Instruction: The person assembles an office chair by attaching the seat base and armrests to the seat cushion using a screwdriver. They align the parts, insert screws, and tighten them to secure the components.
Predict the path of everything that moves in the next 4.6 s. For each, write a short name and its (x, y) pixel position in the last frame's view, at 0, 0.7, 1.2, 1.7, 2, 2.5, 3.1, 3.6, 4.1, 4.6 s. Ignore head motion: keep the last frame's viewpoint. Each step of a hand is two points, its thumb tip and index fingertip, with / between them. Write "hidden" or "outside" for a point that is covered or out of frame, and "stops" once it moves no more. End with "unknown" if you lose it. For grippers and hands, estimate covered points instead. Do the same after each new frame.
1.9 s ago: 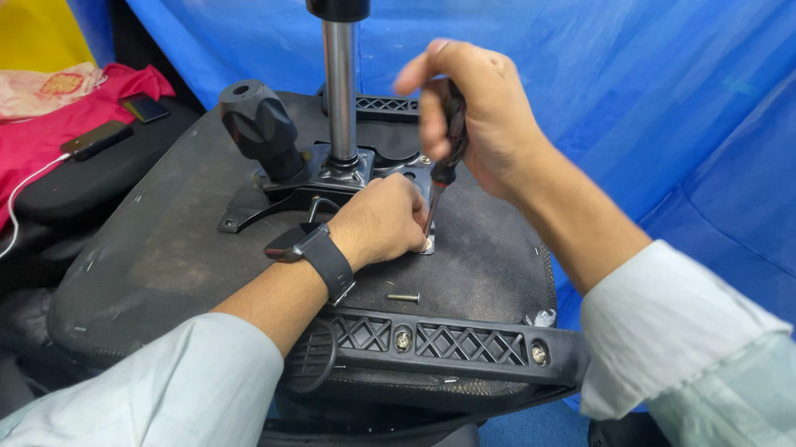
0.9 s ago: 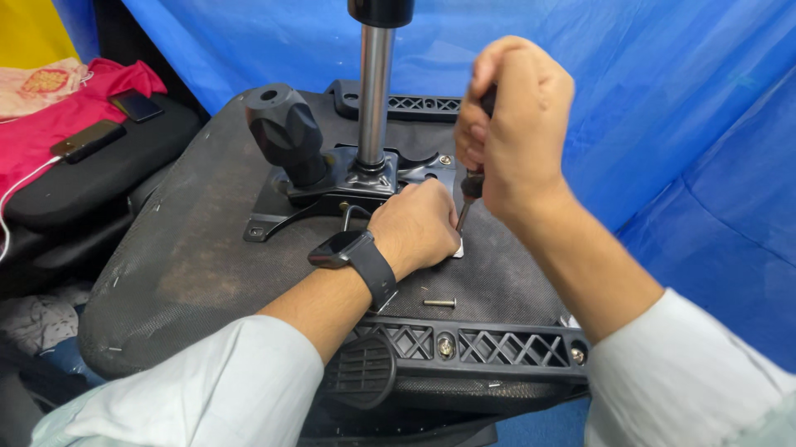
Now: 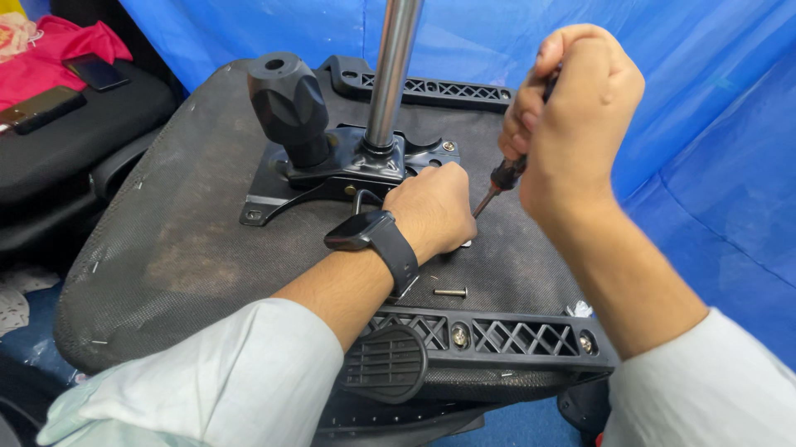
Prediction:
black and red screwdriver: (512, 164) (505, 151) (517, 153) (519, 158) (511, 146) (509, 153) (518, 143) (497, 144) (510, 151) (511, 148)
right hand: (572, 48)/(546, 66) (523, 33)/(499, 65) (541, 57)/(519, 79) (588, 46)/(566, 49) (563, 35)/(520, 72) (548, 41)/(532, 102) (588, 19)/(538, 86) (513, 46)/(475, 94) (560, 33)/(529, 66) (552, 19)/(529, 53)

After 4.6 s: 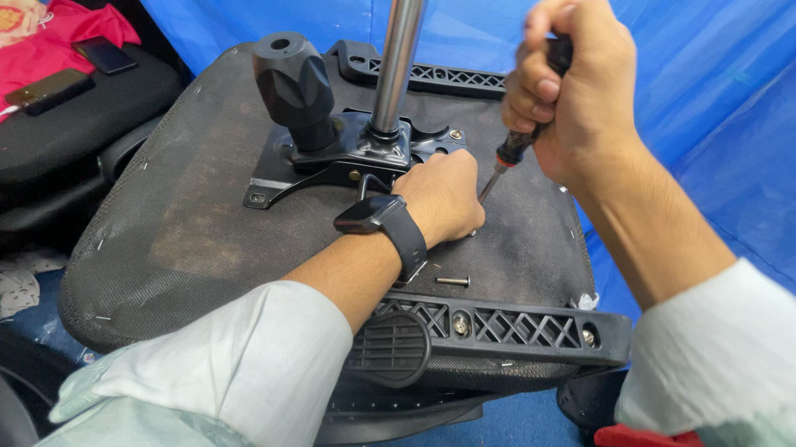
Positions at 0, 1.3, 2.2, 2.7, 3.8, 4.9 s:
black and red screwdriver: (517, 137) (493, 145) (504, 157) (510, 132) (497, 139) (663, 216)
left hand: (467, 215)/(458, 188) (461, 216)/(458, 208) (459, 221)/(455, 208) (462, 213)/(460, 196) (457, 217)/(457, 206) (442, 200)/(449, 191)
right hand: (565, 2)/(540, 37) (475, 115)/(516, 94) (535, 29)/(538, 93) (516, 38)/(463, 46) (506, 20)/(492, 53) (714, 124)/(711, 138)

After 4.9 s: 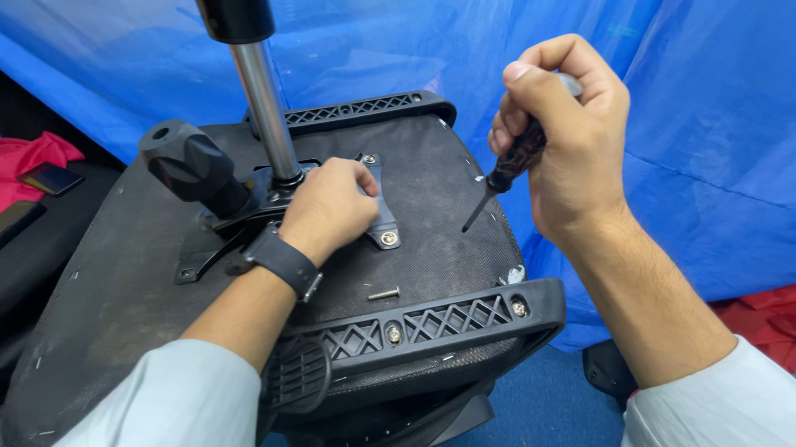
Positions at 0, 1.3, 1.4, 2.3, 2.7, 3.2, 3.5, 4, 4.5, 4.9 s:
black and red screwdriver: (516, 159) (378, 189) (326, 210) (224, 230) (263, 196) (232, 205) (215, 229) (229, 222) (230, 224) (260, 199)
short silver screw with washer: hidden (197, 267) (208, 259) (187, 256) (227, 215) hidden hidden hidden hidden (228, 232)
handful of screws and washers: hidden (191, 285) (202, 276) (201, 288) (204, 275) (208, 271) (195, 257) (209, 257) (211, 261) (211, 267)
left hand: (366, 204)/(370, 194) (150, 261)/(199, 224) (156, 247)/(208, 214) (170, 224)/(236, 220) (200, 258)/(253, 227) (154, 208)/(239, 220) (164, 184)/(248, 209) (190, 187)/(257, 214) (202, 192)/(264, 213) (228, 220)/(247, 227)
right hand: (517, 69)/(524, 79) (337, 206)/(345, 199) (288, 233)/(298, 225) (199, 263)/(202, 245) (232, 226)/(227, 214) (204, 241)/(204, 236) (181, 268)/(195, 242) (195, 265)/(220, 243) (198, 263)/(224, 239) (230, 227)/(248, 224)

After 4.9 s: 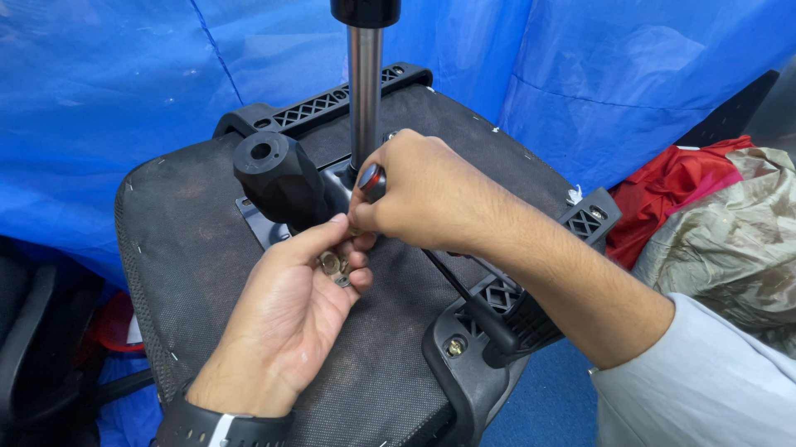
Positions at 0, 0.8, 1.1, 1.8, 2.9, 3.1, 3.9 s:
black and red screwdriver: (376, 184) (448, 217) (442, 210) (438, 203) (458, 208) (464, 206) (475, 193)
black office chair seat with mechanism and armrests: (338, 231) (338, 231) (338, 231) (338, 231) (349, 211) (348, 209) (371, 216)
short silver screw with washer: (350, 225) (359, 204) (350, 202) (349, 203) hidden hidden hidden
left hand: (338, 215)/(356, 218) (356, 207)/(358, 207) (357, 204)/(360, 204) (341, 202)/(351, 199) (226, 268)/(162, 298) (220, 272)/(170, 305) (247, 312)/(195, 332)
right hand: (355, 219)/(363, 213) (371, 205)/(361, 201) (355, 208)/(366, 188) (343, 222)/(358, 201) (363, 237)/(378, 230) (369, 238)/(380, 228) (398, 227)/(400, 220)

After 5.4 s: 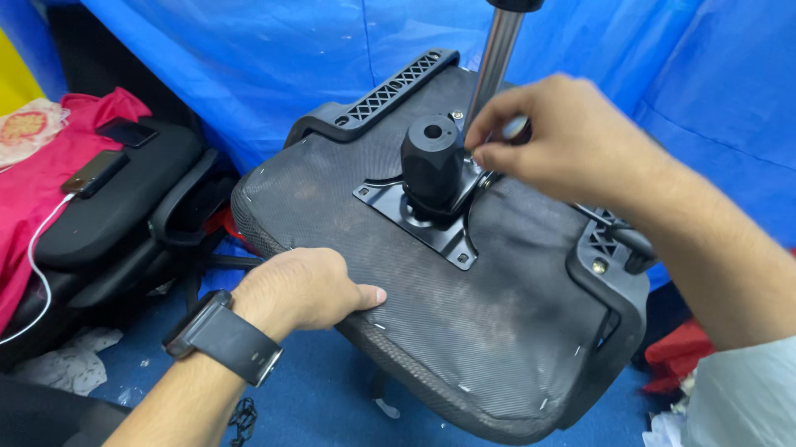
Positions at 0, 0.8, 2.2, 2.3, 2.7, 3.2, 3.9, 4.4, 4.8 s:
black and red screwdriver: (560, 186) (552, 311) (565, 296) (563, 294) (560, 292) (565, 295) (574, 311) (575, 318) (575, 320)
black office chair seat with mechanism and armrests: (448, 211) (430, 201) (436, 204) (436, 203) (439, 202) (442, 202) stops
short silver screw with washer: (474, 158) (477, 252) (509, 224) (507, 223) (505, 223) (504, 225) (489, 247) (485, 253) (483, 255)
left hand: (381, 296)/(325, 305) (448, 272)/(417, 272) (393, 226)/(374, 183) (396, 223)/(377, 182) (399, 217)/(381, 182) (401, 215)/(382, 178) (459, 257)/(464, 243) stops
right hand: (479, 156)/(470, 140) (484, 247)/(487, 252) (523, 221)/(514, 222) (521, 222)/(514, 219) (519, 220)/(512, 220) (517, 221)/(510, 222) (498, 237)/(494, 243) (496, 248)/(495, 252) (497, 249)/(501, 250)

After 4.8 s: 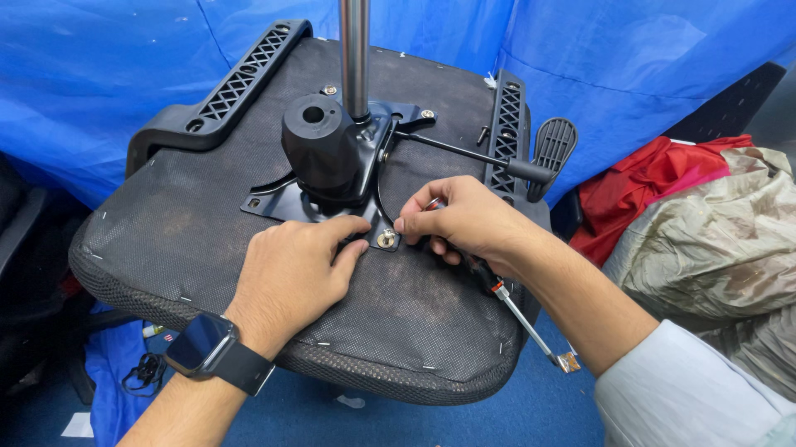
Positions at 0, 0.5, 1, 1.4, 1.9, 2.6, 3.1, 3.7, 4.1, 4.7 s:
black and red screwdriver: (486, 276) (487, 277) (491, 280) (491, 278) (492, 282) (494, 213) (443, 143) (431, 146) (408, 144) (404, 149)
left hand: (366, 245)/(366, 229) (366, 246)/(365, 231) (365, 244)/(366, 233) (364, 243)/(366, 232) (363, 247)/(363, 236) (398, 245)/(384, 234) (389, 248)/(380, 230) (390, 249)/(383, 237) stops
right hand: (400, 227)/(404, 228) (402, 229)/(408, 236) (401, 228)/(408, 237) (402, 228)/(410, 237) (402, 231)/(407, 241) (443, 165)/(441, 138) (444, 114)/(463, 42) (398, 97)/(429, 26) (390, 107)/(381, 14) (353, 117)/(369, 52)

